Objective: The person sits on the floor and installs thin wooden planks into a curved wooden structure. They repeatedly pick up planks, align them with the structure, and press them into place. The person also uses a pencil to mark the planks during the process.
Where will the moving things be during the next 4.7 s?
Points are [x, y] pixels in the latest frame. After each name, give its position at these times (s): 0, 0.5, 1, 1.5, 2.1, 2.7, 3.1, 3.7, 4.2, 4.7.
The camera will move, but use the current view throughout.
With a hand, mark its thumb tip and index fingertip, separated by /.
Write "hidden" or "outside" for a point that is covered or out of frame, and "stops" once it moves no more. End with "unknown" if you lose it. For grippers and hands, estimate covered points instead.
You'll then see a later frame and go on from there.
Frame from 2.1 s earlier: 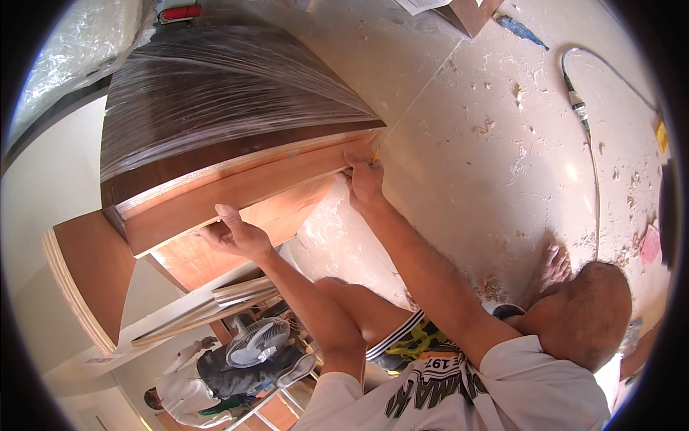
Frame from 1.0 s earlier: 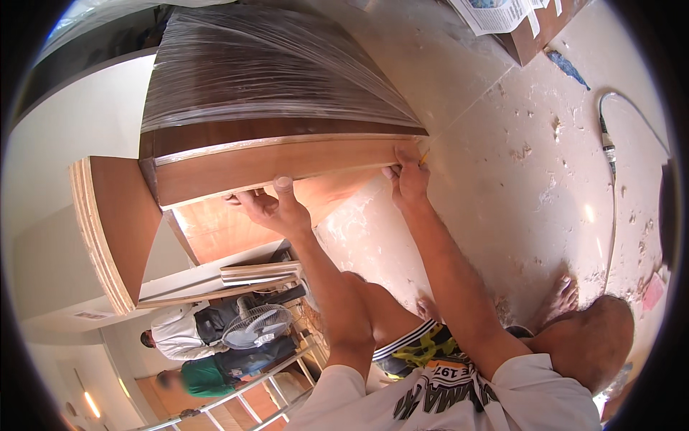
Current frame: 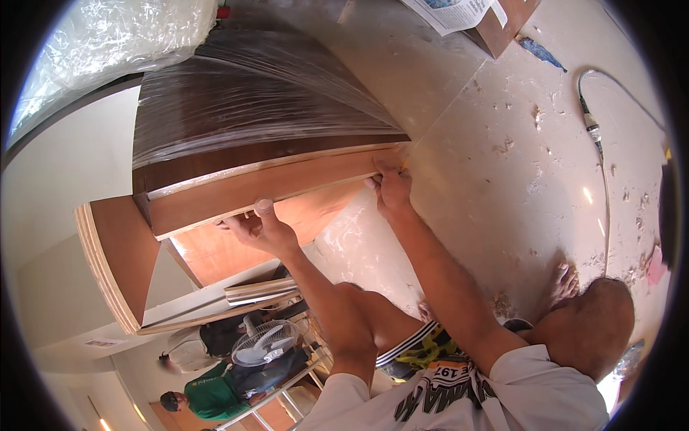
left hand: [257, 197]/[224, 190] [244, 210]/[219, 202] [244, 208]/[216, 200] [245, 208]/[213, 199] [251, 205]/[219, 198] [258, 203]/[234, 198] [256, 205]/[230, 196] [256, 205]/[225, 195] stops

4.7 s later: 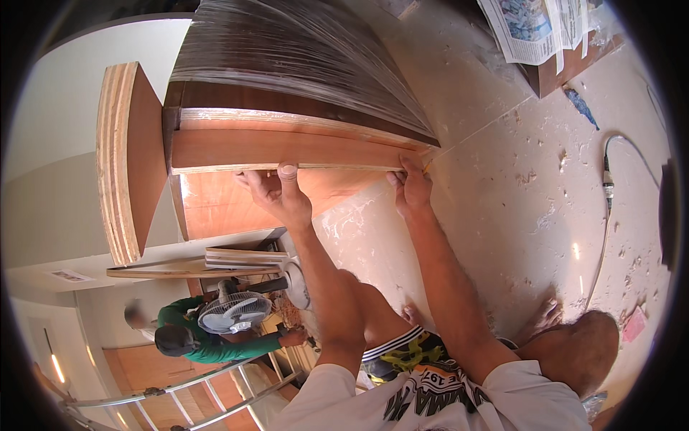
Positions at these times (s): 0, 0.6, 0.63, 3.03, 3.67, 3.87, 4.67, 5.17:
narrow plywood plank: [293, 150] [293, 149] [293, 150] [329, 134] [325, 129] [321, 128] [312, 132] [311, 134]
yellow pencil: [427, 167] [428, 166] [428, 166] hidden hidden hidden [441, 156] [442, 156]
left hand: [286, 162]/[253, 145] [288, 162]/[254, 143] [288, 162]/[254, 144] [301, 148]/[269, 133] [308, 145]/[264, 128] [309, 146]/[262, 130] [307, 149]/[259, 130] [299, 148]/[267, 136]
right hand: [404, 157]/[407, 154] [404, 158]/[407, 154] [405, 158]/[407, 154] [417, 153]/[413, 151] [423, 151]/[419, 148] [418, 154]/[415, 152] stops

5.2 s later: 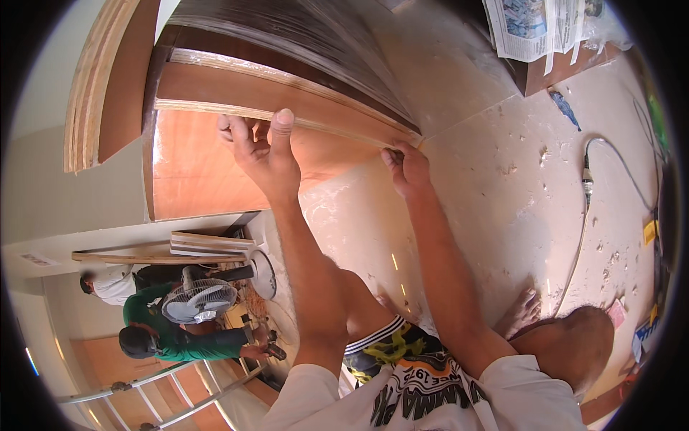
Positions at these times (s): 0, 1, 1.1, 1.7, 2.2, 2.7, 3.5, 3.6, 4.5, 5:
narrow plywood plank: [294, 106] [352, 78] [349, 69] [326, 97] [281, 160] [282, 149] [302, 104] [297, 100] [300, 110] [297, 109]
yellow pencil: [421, 143] [444, 124] [440, 124] [413, 147] [393, 164] [396, 164] [412, 136] [412, 138] stops
left hand: [285, 108]/[252, 96] [305, 98]/[239, 80] [302, 101]/[237, 78] [295, 136]/[279, 125] [254, 195]/[245, 187] [251, 186]/[240, 177] [282, 114]/[227, 111] stops
right hand: [398, 142]/[394, 142] [422, 137]/[431, 131] [416, 137]/[422, 129] [410, 148]/[410, 151] [376, 173]/[386, 179] [383, 167]/[379, 167] [383, 139]/[391, 130] [382, 141]/[390, 132] [378, 139]/[396, 133] [375, 140]/[392, 131]

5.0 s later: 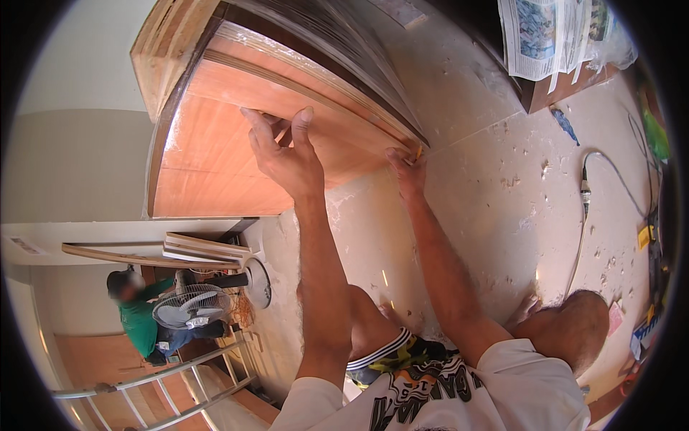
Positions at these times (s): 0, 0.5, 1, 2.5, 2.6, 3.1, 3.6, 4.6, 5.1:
narrow plywood plank: [318, 113] [318, 113] [314, 116] [313, 116] [316, 115] [319, 118] [317, 117] [323, 107] [329, 95]
yellow pencil: [419, 152] [419, 153] [418, 154] [419, 153] [420, 153] [421, 154] [421, 155] [422, 155] [434, 149]
left hand: [310, 111]/[248, 101] [308, 113]/[245, 104] [306, 111]/[249, 102] [303, 111]/[243, 102] [309, 110]/[248, 101] [310, 115]/[245, 109] [308, 114]/[246, 107] [323, 115]/[248, 106] [337, 97]/[257, 100]
right hand: [388, 151]/[404, 143] [386, 153]/[401, 144] [388, 153]/[405, 145] [388, 150]/[406, 153] [389, 150]/[408, 152] [390, 151]/[406, 153] [390, 150]/[409, 156] [394, 154]/[406, 148] [405, 149]/[415, 140]

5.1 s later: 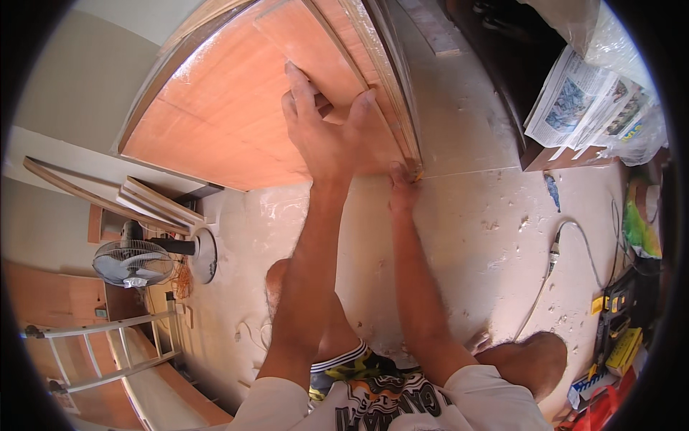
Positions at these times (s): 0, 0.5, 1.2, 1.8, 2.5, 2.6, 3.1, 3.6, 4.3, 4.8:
narrow plywood plank: [347, 92] [340, 90] [339, 91] [338, 91] [329, 102] [311, 111] [255, 142] [261, 157] [257, 156] [325, 138]
yellow pencil: [419, 176] [412, 174] [411, 176] [410, 175] [430, 178] [441, 171] [453, 147] [372, 139] [431, 143] [410, 191]
left hand: [372, 96]/[291, 66] [362, 99]/[283, 69] [363, 100]/[282, 70] [362, 102]/[284, 70] [319, 103]/[252, 95] [289, 107]/[241, 108] [181, 162]/[178, 156] [160, 188]/[171, 184] [178, 173]/[180, 165] [306, 140]/[266, 106]
right hand: [392, 167]/[403, 162] [386, 167]/[400, 164] [386, 168]/[400, 163] [385, 167]/[401, 163] [412, 168]/[417, 167] [419, 160]/[428, 163] [404, 130]/[434, 144] [369, 146]/[384, 142] [390, 143]/[413, 149] [397, 183]/[397, 184]

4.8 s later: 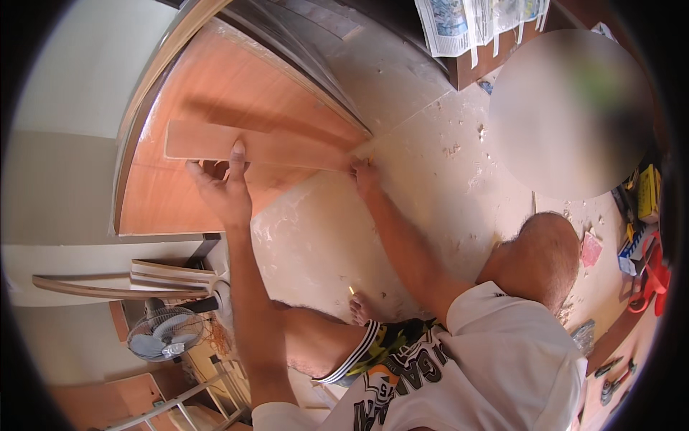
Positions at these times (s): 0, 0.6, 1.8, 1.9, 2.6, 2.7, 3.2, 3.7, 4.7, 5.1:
narrow plywood plank: [269, 149] [271, 132] [272, 131] [274, 130] [273, 127] [266, 134] [268, 129] [265, 131] [271, 129] [276, 126]
yellow pencil: [369, 162] [358, 158] hidden hidden [366, 163] [360, 166] [364, 163] [365, 162] [373, 153] [376, 149]
left hand: [241, 147]/[206, 139] [256, 113]/[222, 110] [266, 114]/[226, 108] [268, 112]/[228, 106] [270, 110]/[231, 103] [265, 115]/[226, 108] [267, 110]/[229, 104] [263, 113]/[224, 107] [268, 114]/[233, 107] [255, 121]/[224, 112]

